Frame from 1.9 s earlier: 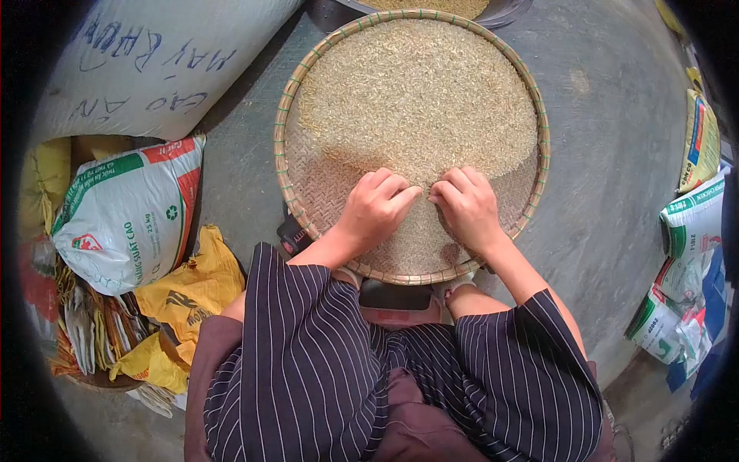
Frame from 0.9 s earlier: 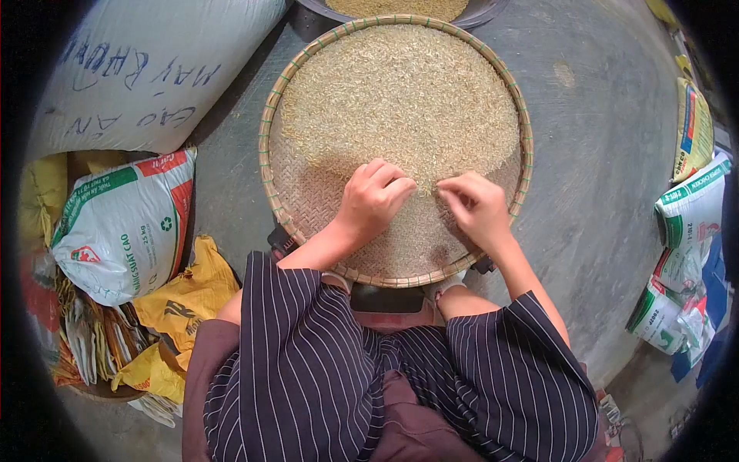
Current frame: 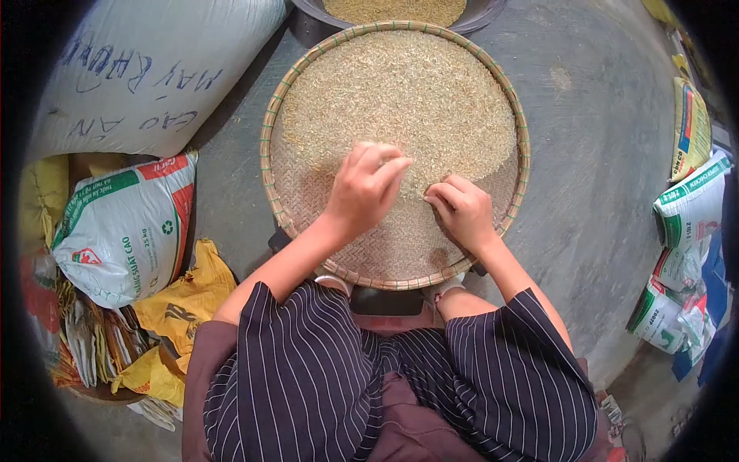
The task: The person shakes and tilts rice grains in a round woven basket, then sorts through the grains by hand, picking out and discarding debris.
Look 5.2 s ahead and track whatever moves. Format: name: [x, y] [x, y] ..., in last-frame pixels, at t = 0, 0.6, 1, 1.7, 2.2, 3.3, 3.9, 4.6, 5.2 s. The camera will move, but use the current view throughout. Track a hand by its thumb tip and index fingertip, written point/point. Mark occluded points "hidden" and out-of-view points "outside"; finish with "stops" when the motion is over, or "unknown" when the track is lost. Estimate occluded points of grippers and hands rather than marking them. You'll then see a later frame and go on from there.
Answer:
left hand: [396, 174]/[407, 161] [418, 200]/[419, 190] [420, 197]/[421, 189] [419, 196]/[421, 189] [415, 198]/[418, 190] [378, 43]/[378, 31] [369, 163]/[378, 151] [372, 195]/[371, 184] [378, 192]/[377, 188]
right hand: [430, 197]/[435, 194] [459, 93]/[464, 61] [465, 175]/[462, 162] [451, 190]/[449, 183] [435, 194]/[437, 190] [409, 184]/[415, 165] [408, 172]/[410, 166] [420, 167]/[416, 163] [425, 187]/[422, 169]

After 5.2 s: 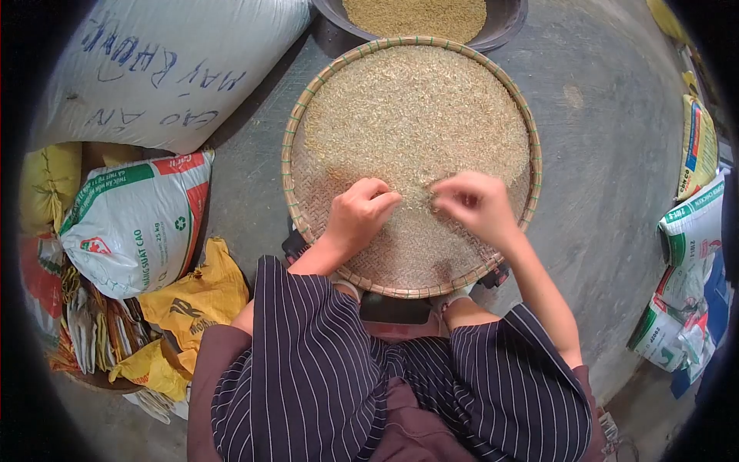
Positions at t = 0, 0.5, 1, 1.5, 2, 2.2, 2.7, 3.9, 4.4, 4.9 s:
left hand: [395, 203]/[394, 199] [394, 203]/[390, 198] [386, 135]/[383, 136] [386, 65]/[382, 54] [364, 217]/[363, 209] [368, 217]/[365, 210] [408, 60]/[404, 31] [397, 203]/[398, 193] [401, 201]/[401, 196] [395, 202]/[393, 198]
right hand: [441, 200]/[438, 183] [431, 217]/[432, 211] [432, 216]/[432, 211] [432, 220]/[432, 211] [440, 165]/[436, 156] [465, 45]/outside [454, 202]/[452, 193] [450, 100]/[452, 97] [473, 137]/[483, 102] [434, 210]/[432, 198]

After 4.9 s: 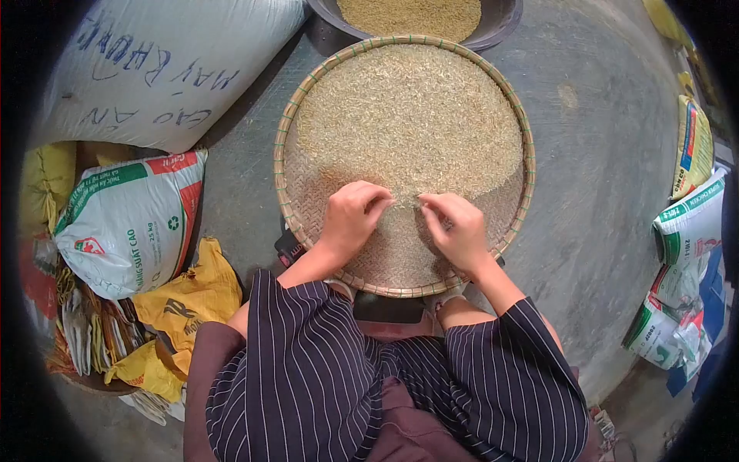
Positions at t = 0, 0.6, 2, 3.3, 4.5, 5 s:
left hand: [388, 201]/[386, 197] [407, 44]/[392, 13] [391, 210]/[389, 205] [391, 213]/[399, 205] [421, 93]/[414, 56] [384, 232]/[396, 197]
right hand: [427, 209]/[425, 197] [398, 212]/[400, 198] [456, 170]/[448, 146] [422, 238]/[423, 192] [405, 244]/[403, 192] [418, 249]/[418, 194]

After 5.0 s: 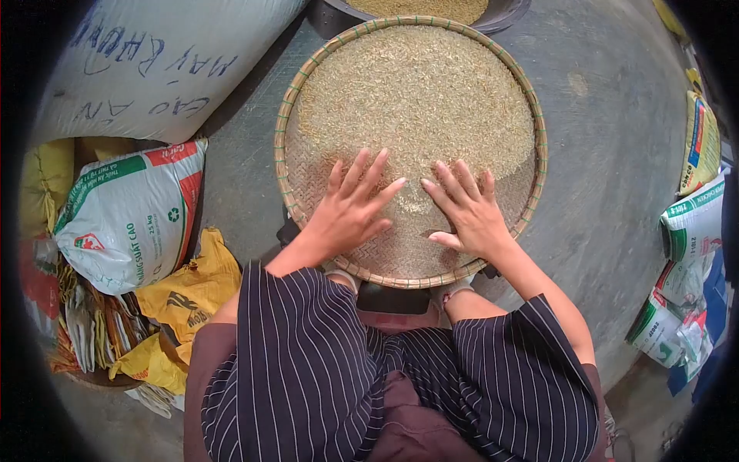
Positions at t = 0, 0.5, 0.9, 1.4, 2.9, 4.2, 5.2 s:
left hand: [390, 221]/[402, 184] [403, 232]/[414, 184] [388, 239]/[392, 183] [398, 252]/[418, 204] unknown
right hand: [426, 238]/[425, 181] [437, 231]/[446, 170] [423, 240]/[417, 188] [430, 238]/[430, 180] [427, 243]/[427, 183] [420, 245]/[415, 187] [430, 258]/[423, 200]

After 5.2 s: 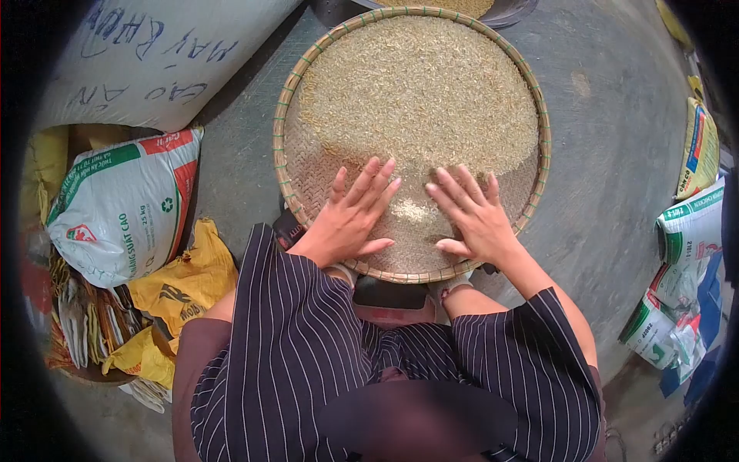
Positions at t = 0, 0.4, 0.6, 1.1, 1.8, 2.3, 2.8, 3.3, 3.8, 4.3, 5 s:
left hand: [390, 242]/[396, 186] [384, 237]/[397, 187] [368, 210]/[378, 167] [383, 179]/[385, 166] [384, 179]/[385, 171] [383, 179]/[384, 173] [377, 173]/[379, 168] [374, 183]/[378, 166] [371, 190]/[371, 170] [371, 186]/[369, 170] [368, 178]/[365, 173]
right hand: [431, 252]/[425, 193] [424, 255]/[417, 198] [426, 245]/[422, 192] [429, 205]/[426, 182] [402, 177]/[403, 172] [421, 151]/[426, 149] [418, 140]/[419, 128] [393, 173]/[397, 162] [397, 168]/[400, 163] [406, 150]/[414, 147] [460, 99]/[461, 72]

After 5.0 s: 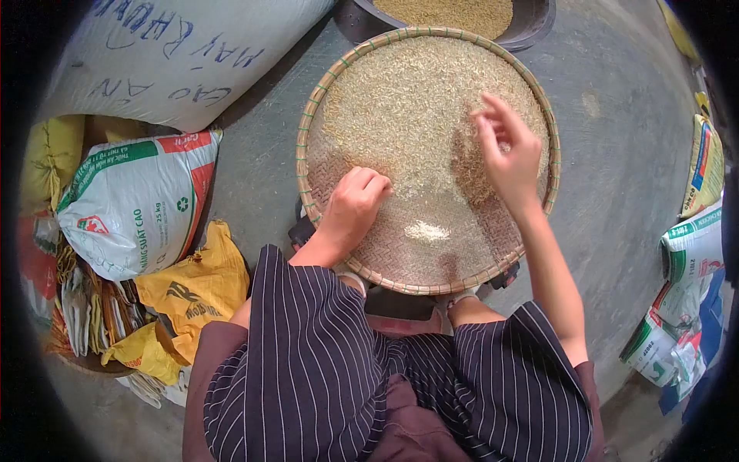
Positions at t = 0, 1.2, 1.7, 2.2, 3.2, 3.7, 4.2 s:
left hand: [387, 192]/[384, 187] [426, 174]/[425, 161] [423, 143]/[420, 132] [417, 87]/[425, 65] [416, 178]/[414, 177] [424, 140]/[420, 134] [414, 95]/[422, 73]
right hand: [478, 121]/[480, 95] [455, 200]/[451, 188] [446, 184]/[450, 169] [434, 170]/[438, 162] [466, 144]/[463, 122] [438, 194]/[435, 184] [441, 188]/[441, 185]

